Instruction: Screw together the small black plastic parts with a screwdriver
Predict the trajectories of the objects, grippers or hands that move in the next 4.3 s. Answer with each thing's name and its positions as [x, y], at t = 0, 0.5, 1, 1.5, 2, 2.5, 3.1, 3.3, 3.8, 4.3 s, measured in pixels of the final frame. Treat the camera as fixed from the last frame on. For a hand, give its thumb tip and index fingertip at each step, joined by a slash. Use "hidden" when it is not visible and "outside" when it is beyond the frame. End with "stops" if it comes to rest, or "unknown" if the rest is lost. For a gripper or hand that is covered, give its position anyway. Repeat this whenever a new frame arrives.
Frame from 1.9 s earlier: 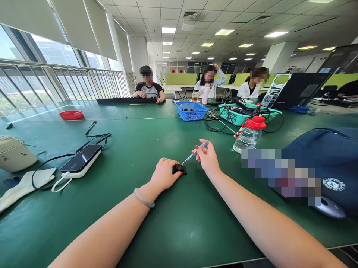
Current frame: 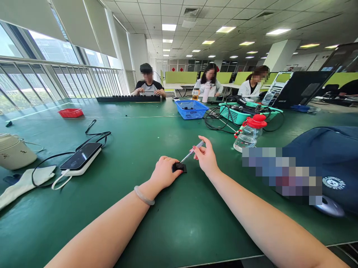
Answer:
right hand: [192, 145]/[197, 138] [193, 145]/[197, 140] [192, 147]/[197, 145] [192, 146]/[198, 144] [193, 146]/[198, 145] [195, 145]/[199, 144] [196, 146]/[199, 142] [194, 148]/[197, 141] [193, 149]/[196, 139] [192, 153]/[194, 142]

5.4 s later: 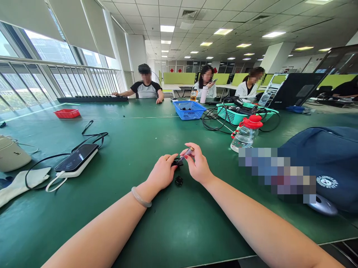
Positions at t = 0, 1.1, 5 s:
black plastic base part: [177, 162] [156, 166] hidden
left hand: [174, 165]/[178, 154] [176, 168]/[178, 164] unknown
right hand: [187, 154]/[186, 145] [192, 149]/[194, 140] [190, 151]/[190, 142]

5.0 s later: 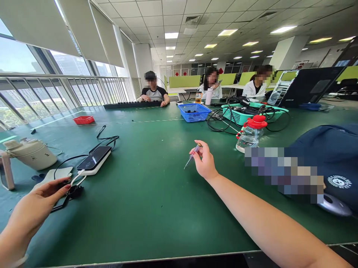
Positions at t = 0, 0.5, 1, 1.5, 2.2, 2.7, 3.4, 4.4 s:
black plastic base part: hidden hidden hidden [67, 198] [73, 198] [75, 194] stops

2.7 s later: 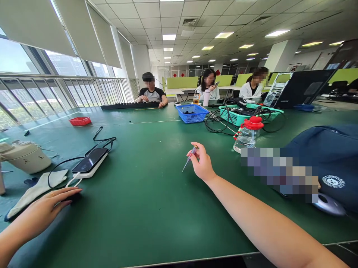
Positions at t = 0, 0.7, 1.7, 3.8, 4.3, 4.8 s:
left hand: [71, 199]/[79, 190] [70, 194]/[74, 189] [67, 192]/[68, 188] [70, 194]/[75, 184] [72, 189]/[76, 185] [69, 194]/[71, 191]

